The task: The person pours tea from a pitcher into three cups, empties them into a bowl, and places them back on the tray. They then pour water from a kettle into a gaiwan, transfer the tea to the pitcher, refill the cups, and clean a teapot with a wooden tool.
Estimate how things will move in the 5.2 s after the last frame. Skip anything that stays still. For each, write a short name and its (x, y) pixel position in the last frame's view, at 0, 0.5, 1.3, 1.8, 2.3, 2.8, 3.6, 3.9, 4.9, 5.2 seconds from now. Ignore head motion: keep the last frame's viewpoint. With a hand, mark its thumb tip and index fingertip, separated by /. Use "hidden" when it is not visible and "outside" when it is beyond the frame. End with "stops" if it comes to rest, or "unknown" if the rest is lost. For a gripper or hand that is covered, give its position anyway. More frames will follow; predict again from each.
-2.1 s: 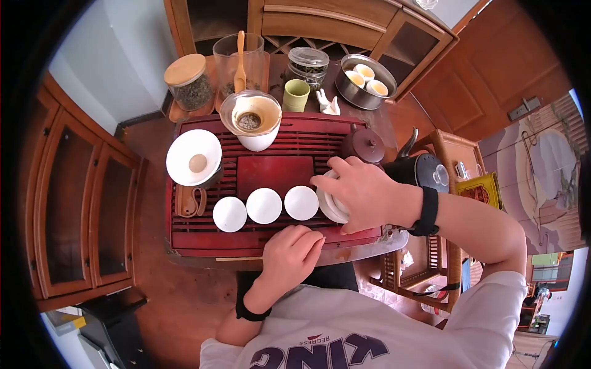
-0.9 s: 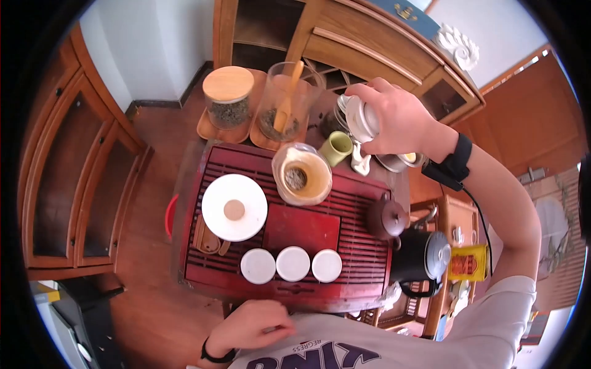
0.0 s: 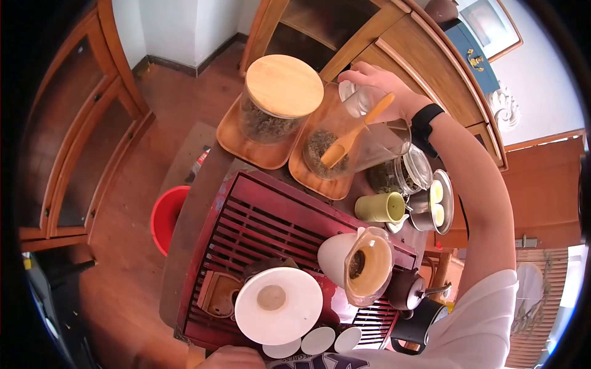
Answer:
white lidded gaiwan: (355, 97) (340, 106) (353, 103) stops
white pitcher with tea strainer: (356, 264) (356, 264) (356, 264) (356, 264) (361, 262) (355, 251) (357, 256) (357, 260) (363, 262) (359, 253)
left hand: outside outside outside (275, 362)/(267, 366) (274, 355)/(264, 358) (270, 353)/(262, 358) (263, 353)/(259, 359) (265, 355)/(260, 360) stops
right hand: (361, 115)/(341, 81) (347, 131)/(322, 90) (414, 110)/(389, 65) (359, 329)/(393, 266) (348, 285)/(392, 236) (332, 285)/(380, 233) (337, 291)/(396, 230) (337, 299)/(382, 242) (336, 298)/(407, 247) (330, 288)/(397, 247)

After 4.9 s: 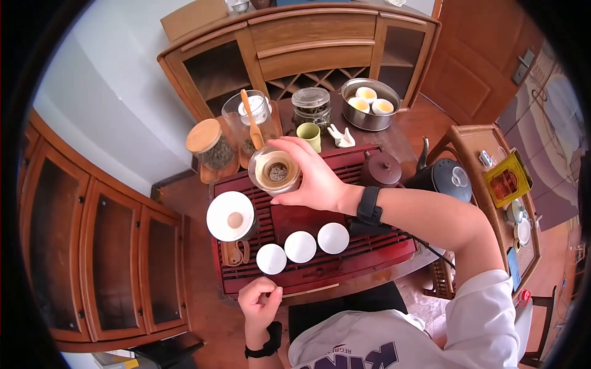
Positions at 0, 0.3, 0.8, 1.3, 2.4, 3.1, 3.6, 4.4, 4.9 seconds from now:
stainless steel pot: (369, 104) (369, 104) (369, 104) (369, 104) (372, 105) (377, 95) (392, 78) (406, 267) (403, 282)
white teacup: (358, 105) (358, 105) (358, 105) (358, 105) (358, 105) (358, 105) (387, 87) (380, 263) (378, 274)
white teacup: (382, 107) (382, 107) (382, 107) (382, 107) (382, 107) (382, 107) (412, 77) (421, 256) (416, 271)
white teacup: (366, 95) (366, 95) (366, 95) (366, 95) (366, 95) (366, 95) (375, 64) (401, 302) (399, 312)
left hand: (280, 287)/(274, 291) (278, 287)/(274, 294) (280, 288)/(275, 294) (283, 290)/(275, 294) (284, 293)/(275, 294) (284, 289)/(276, 293) (282, 283)/(276, 290) (360, 309)/(355, 286) (378, 292)/(398, 261)
right hand: (276, 204)/(268, 142) (274, 202)/(270, 148) (277, 203)/(279, 127) (354, 64)/(371, 41) (391, 111)/(393, 116) (401, 105)/(397, 105) (430, 78)/(418, 74) (445, 243)/(428, 218) (440, 260)/(424, 238)

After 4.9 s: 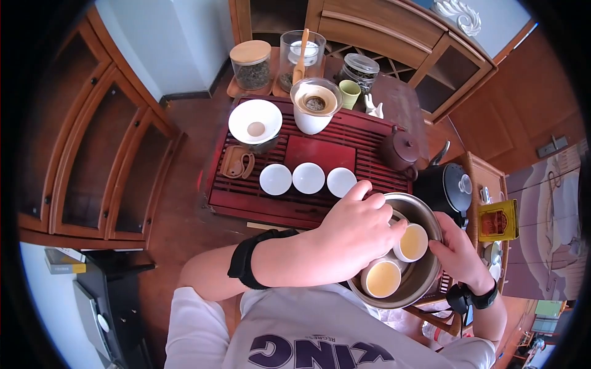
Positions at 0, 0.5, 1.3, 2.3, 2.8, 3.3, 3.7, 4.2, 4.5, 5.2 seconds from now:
stainless steel pot: (392, 251) (385, 251) (401, 233) (403, 213) (397, 215) stops
white teacup: (378, 229) (373, 240) (395, 224) (404, 201) (427, 195) (434, 192) (387, 166) (218, 136) (231, 152) (238, 161)
white teacup: (411, 242) (407, 242) (422, 231) (428, 210) (428, 216) (424, 210) (432, 204) (418, 174) (334, 124) (260, 105)
white teacup: (381, 278) (374, 280) (389, 255) (388, 233) stops
left hand: (371, 248)/(401, 222) (364, 261)/(396, 229) (387, 244)/(416, 208) (397, 218)/(428, 181) (416, 207)/(468, 198) (423, 202)/(467, 213) (390, 190)/(406, 102) (234, 149)/(179, 89) (240, 167)/(188, 106) (244, 176)/(194, 116)
right hand: (431, 244)/(423, 217) (428, 242)/(418, 216) (435, 241)/(433, 218) (427, 225)/(443, 188) (417, 231)/(425, 196) (415, 227)/(421, 206) (421, 221)/(431, 195) (412, 199)/(414, 164) (341, 157)/(335, 130) (277, 119)/(272, 97)

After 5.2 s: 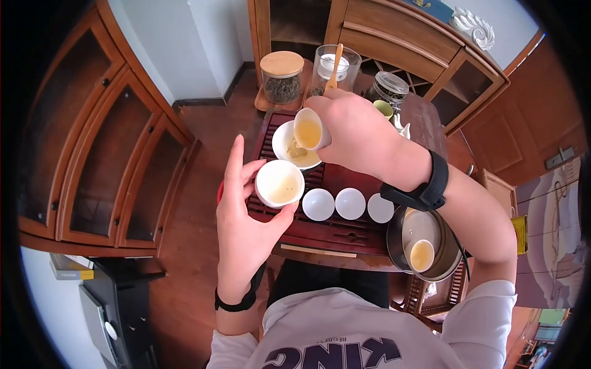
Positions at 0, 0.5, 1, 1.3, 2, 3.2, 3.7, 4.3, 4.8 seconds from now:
white teacup: (279, 184) (271, 177) (282, 130) (302, 121) (405, 175) (444, 216) stops
white teacup: (311, 129) (295, 117) (391, 146) (440, 196) (443, 215) hidden hidden (437, 224) (437, 224)
white teacup: (420, 255) (420, 255) (420, 255) (420, 255) (420, 255) (420, 255) (419, 256) (435, 254) (452, 205)
left hand: (293, 204)/(240, 137) (282, 195)/(230, 128) (283, 149)/(276, 77) (291, 140)/(339, 99) (394, 199)/(426, 126) (436, 232)/(441, 217) (426, 227)/(432, 214) (424, 239)/(433, 219) (394, 263)/(402, 252)
right hand: (324, 144)/(319, 119) (315, 134)/(292, 112) (398, 167)/(393, 121) (435, 216)/(445, 174) (439, 231)/(447, 202) (451, 268)/(458, 249) (429, 269)/(425, 240) (440, 269)/(437, 239) (452, 230)/(450, 183)

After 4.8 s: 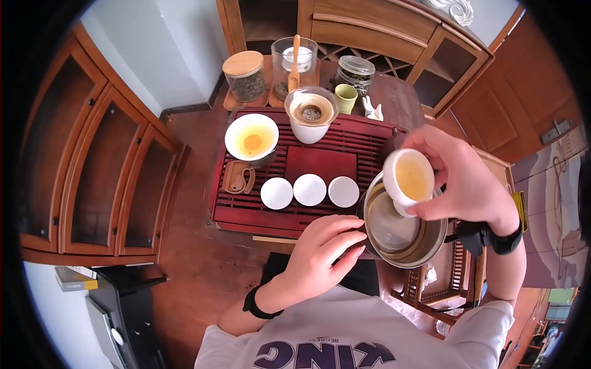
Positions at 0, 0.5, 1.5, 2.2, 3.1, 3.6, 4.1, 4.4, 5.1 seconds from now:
white teacup: (413, 197) (413, 197) (413, 197) (413, 197) (413, 197) (419, 193) (422, 232) (415, 232) (416, 234)
white teacup: (409, 180) (274, 117) (241, 116) (405, 206) (399, 227) (398, 226) (398, 226) (398, 226) (388, 227)
left hand: (357, 248)/(362, 237) (336, 258)/(337, 249) (327, 259)/(326, 253) (342, 259)/(345, 255) (367, 267)/(370, 240) (374, 266)/(377, 241) (375, 267)/(377, 243) (374, 266)/(377, 242) (377, 265)/(383, 230)
right hand: (412, 208)/(406, 155) (282, 140)/(278, 101) (268, 122)/(238, 104) (411, 230)/(410, 182) (406, 250)/(399, 206) (420, 217)/(414, 185) (419, 245)/(421, 218) (408, 247)/(419, 217) (429, 247)/(436, 217)

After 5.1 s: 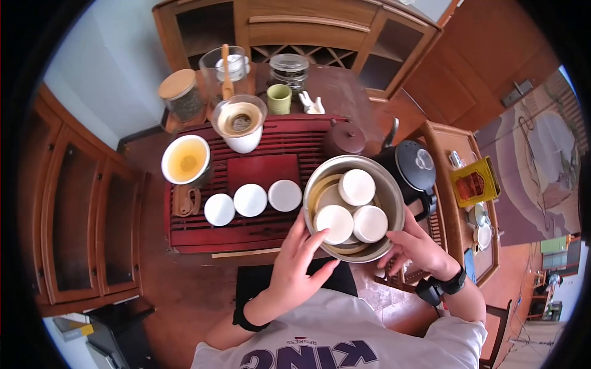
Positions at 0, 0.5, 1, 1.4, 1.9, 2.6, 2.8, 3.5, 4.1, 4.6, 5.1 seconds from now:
stainless steel pot: (353, 209) (356, 207) (399, 104) (394, 70) (362, 81) (349, 81) stops
white teacup: (369, 224) (374, 221) (429, 127) (410, 81) (375, 89) (360, 87) stops
white teacup: (356, 187) (357, 183) (404, 80) (397, 59) (364, 74) (352, 73) stops
white teacup: (333, 224) (335, 224) (389, 102) (383, 68) (353, 82) (338, 79) stops
small dark cup with white interior: (219, 209) (219, 209) (219, 209) (219, 209) (219, 209) (219, 209) (219, 210) (251, 199) (238, 187) stops
small dark cup with white interior: (284, 196) (284, 196) (284, 196) (284, 196) (284, 196) (284, 196) (284, 196) (283, 197) (253, 176) (245, 179) (240, 174)
left hand: (334, 263)/(329, 228) (336, 263)/(332, 230) (297, 243)/(292, 212) (263, 227)/(263, 217) (231, 215)/(230, 206) (235, 226)/(214, 199) (239, 231)/(220, 198) (265, 216)/(253, 184) (256, 202)/(218, 157) (205, 198)/(152, 165) (215, 187)/(157, 131)
right hand: (388, 235)/(393, 202) (387, 230)/(380, 213) (454, 138)/(431, 149) (424, 87)/(415, 93) (389, 92)/(381, 99) (392, 83)/(387, 92) (446, 87)/(437, 79) (283, 215)/(276, 176) (244, 195)/(253, 140) (244, 207)/(255, 154) (240, 197)/(253, 144)

